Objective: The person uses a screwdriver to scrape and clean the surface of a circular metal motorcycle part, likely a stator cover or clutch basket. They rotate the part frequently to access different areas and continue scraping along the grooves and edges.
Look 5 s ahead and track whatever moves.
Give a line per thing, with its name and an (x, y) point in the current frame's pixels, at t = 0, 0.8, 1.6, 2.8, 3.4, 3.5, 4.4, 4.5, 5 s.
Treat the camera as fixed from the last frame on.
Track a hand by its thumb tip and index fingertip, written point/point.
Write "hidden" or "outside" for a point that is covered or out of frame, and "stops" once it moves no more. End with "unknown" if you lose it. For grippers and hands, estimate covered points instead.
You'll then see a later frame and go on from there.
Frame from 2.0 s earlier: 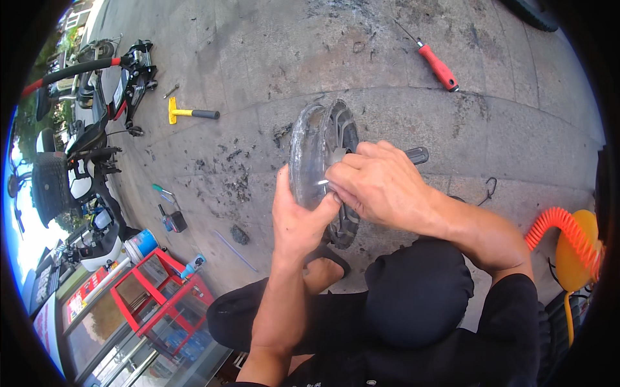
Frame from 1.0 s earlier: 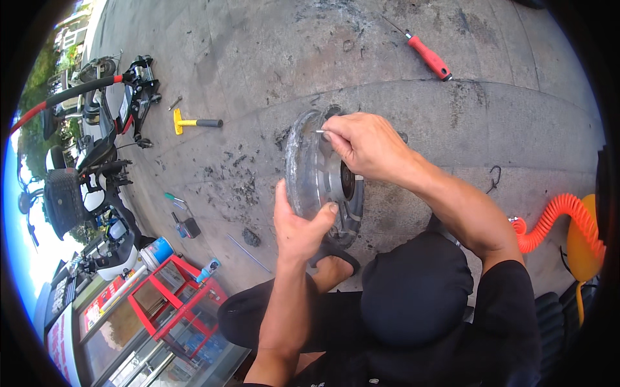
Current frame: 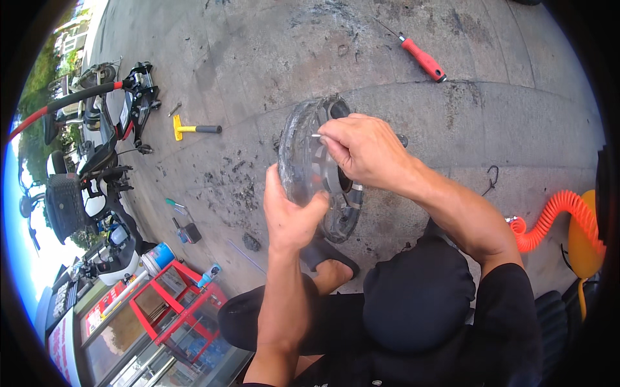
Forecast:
black-handled screwdriver: (321, 135) (317, 167) (312, 158) (311, 164) (313, 166) (316, 137) (331, 155) (339, 161) (340, 166)
left hand: (322, 192)/(302, 165) (322, 205)/(302, 177) (318, 181)/(295, 163) (319, 192)/(297, 168) (319, 194)/(297, 171) (319, 193)/(297, 170) (334, 196)/(307, 176) stops
right hand: (323, 158)/(329, 154) (328, 159)/(336, 155) (322, 160)/(328, 155) (322, 153)/(331, 150) (324, 157)/(331, 154) (322, 155)/(329, 152) (330, 165)/(313, 145) (332, 169)/(321, 155) (321, 174)/(340, 178)

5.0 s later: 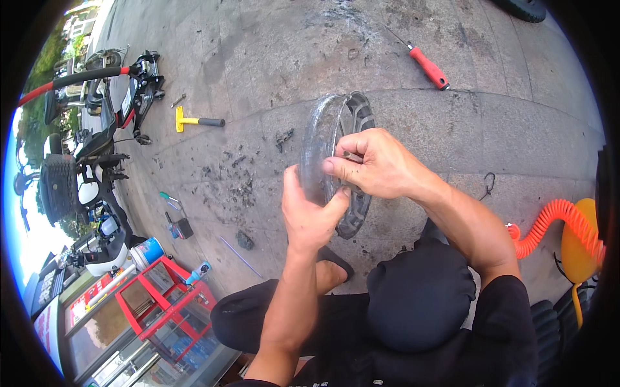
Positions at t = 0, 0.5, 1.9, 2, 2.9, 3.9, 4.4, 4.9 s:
grey metal wheel rim: (336, 164) (338, 164) (337, 159) (338, 161) (349, 161) (371, 156) (371, 162) (353, 152)
black-handled screwdriver: (349, 157) (356, 152) (339, 116) (340, 121) (352, 173) (394, 136) (394, 133) (383, 138)
left hand: (343, 186)/(318, 163) (357, 188)/(320, 161) (325, 173)/(305, 140) (326, 176)/(306, 143) (355, 183)/(326, 145) (376, 193)/(350, 151) (383, 204)/(350, 163) (363, 179)/(334, 138)
right hand: (330, 163)/(347, 169) (345, 163)/(361, 161) (346, 119)/(347, 114) (350, 123)/(349, 116) (379, 177)/(380, 168) (416, 153)/(417, 145) (405, 151)/(410, 144) (392, 141)/(391, 131)

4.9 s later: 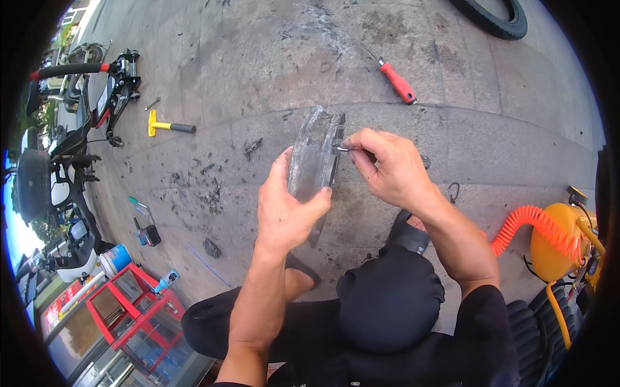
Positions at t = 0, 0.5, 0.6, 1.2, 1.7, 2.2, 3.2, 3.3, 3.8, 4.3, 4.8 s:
grey metal wheel rim: (317, 163) (317, 160) (323, 162) (301, 175) (303, 175) (305, 179) (308, 174) (306, 168) (303, 166) stops
black-handled screwdriver: (346, 150) (330, 166) (335, 167) (305, 183) (303, 134) (314, 147) (313, 154) (309, 147) (307, 131) (295, 153) (303, 128)
left hand: (326, 189)/(299, 150) (333, 187)/(303, 144) (338, 191)/(308, 145) (314, 192)/(281, 144) (312, 194)/(275, 148) (310, 198)/(277, 157) (311, 193)/(288, 162) (307, 185)/(285, 154) (297, 181)/(280, 156) (294, 189)/(274, 159) (287, 181)/(273, 160)
right hand: (355, 153)/(354, 143) (351, 184)/(352, 178) (354, 172)/(356, 165) (311, 185)/(310, 180) (310, 140)/(313, 133) (322, 152)/(325, 145) (321, 159)/(326, 152) (317, 155)/(323, 147) (311, 145)/(316, 138) (305, 151)/(311, 144) (307, 142)/(310, 136)

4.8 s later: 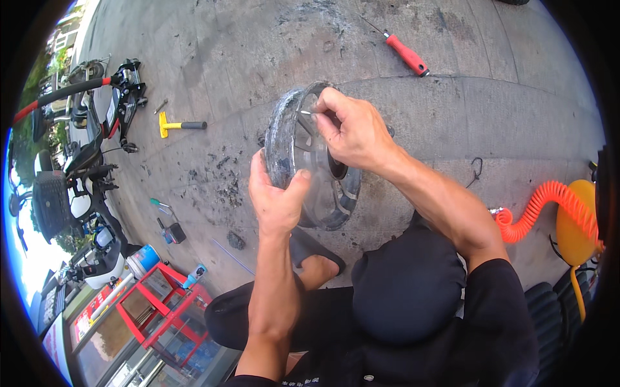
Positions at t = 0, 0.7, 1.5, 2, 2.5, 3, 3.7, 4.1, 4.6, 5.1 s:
grey metal wheel rim: (313, 156) (312, 161) (319, 163) (322, 160) (322, 162) (322, 167) (329, 168) (330, 167) (332, 163) (308, 142)
black-handled screwdriver: (310, 113) (304, 148) (317, 132) (322, 136) (325, 155) (325, 139) (340, 156) (339, 161) (345, 163) (310, 103)
left hand: (300, 170)/(283, 150) (314, 176)/(290, 148) (322, 174)/(302, 140) (331, 180)/(304, 137) (347, 194)/(304, 135) (329, 191)/(300, 150) (343, 195)/(313, 151) (344, 195)/(313, 151) (345, 177)/(318, 146) (315, 161)/(290, 147)
right hand: (316, 128)/(319, 121) (319, 135)/(321, 126) (325, 143)/(330, 134) (331, 144)/(338, 137) (339, 156)/(345, 149) (339, 137)/(344, 130) (356, 142)/(364, 135) (358, 147)/(366, 140) (341, 173)/(343, 164) (318, 113)/(324, 104)

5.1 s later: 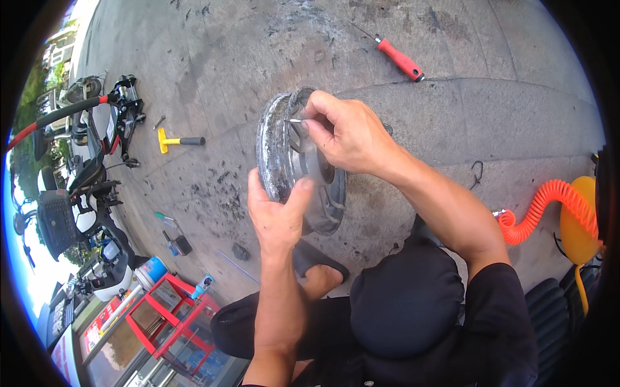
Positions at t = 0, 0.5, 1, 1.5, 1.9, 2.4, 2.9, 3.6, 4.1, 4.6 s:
grey metal wheel rim: (301, 160) (300, 161) (301, 163) (300, 161) (300, 163) (302, 164) (313, 149) (291, 162) stops
black-handled screwdriver: (299, 121) (302, 131) (306, 146) (301, 132) (306, 138) (307, 123) (320, 128) (292, 135) (274, 149) (279, 145)
left hand: (308, 179)/(284, 166) (312, 188)/(287, 171) (316, 191)/(290, 175) (313, 190)/(291, 173) (313, 190)/(288, 172) (317, 188)/(293, 172) (336, 187)/(307, 169) (305, 160)/(251, 130) (278, 156)/(243, 137) (285, 160)/(250, 134)
right hand: (308, 131)/(314, 121) (313, 140)/(319, 132) (317, 141)/(322, 133) (313, 146)/(316, 136) (311, 151)/(316, 144) (314, 133)/(317, 125) (338, 125)/(339, 116) (297, 138)/(301, 130) (279, 158)/(285, 149) (288, 150)/(292, 143)

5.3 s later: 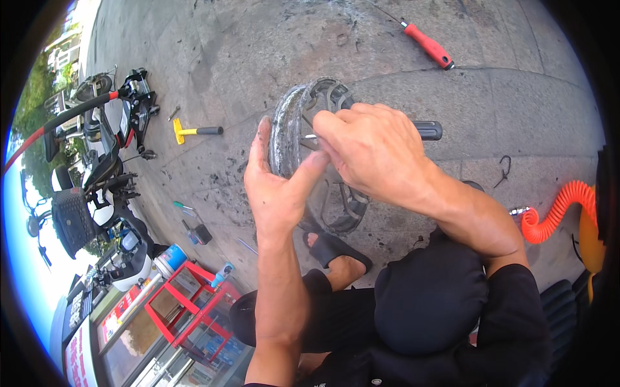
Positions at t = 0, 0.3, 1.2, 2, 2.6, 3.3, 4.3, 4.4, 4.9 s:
grey metal wheel rim: (318, 155) (319, 157) (324, 165) (333, 166) (332, 168) (332, 169) (333, 150) (335, 153) (337, 169)
black-handled screwdriver: (313, 136) (314, 135) (319, 146) (348, 125) (343, 131) (336, 145) (343, 122) (347, 165) (359, 117)
left hand: (323, 153)/(275, 122) (326, 154)/(277, 122) (325, 172)/(286, 146) (334, 175)/(301, 154) (337, 175)/(304, 152) (339, 175)/(303, 153) (359, 178)/(317, 151) (362, 181)/(319, 152) (364, 206)/(314, 173)
right hand: (336, 149)/(335, 135) (335, 149)/(338, 135) (336, 135)/(343, 129) (357, 130)/(366, 125) (367, 148)/(368, 130) (352, 146)/(360, 138) (362, 123)/(360, 119) (365, 135)/(364, 129) (369, 122)/(373, 112)

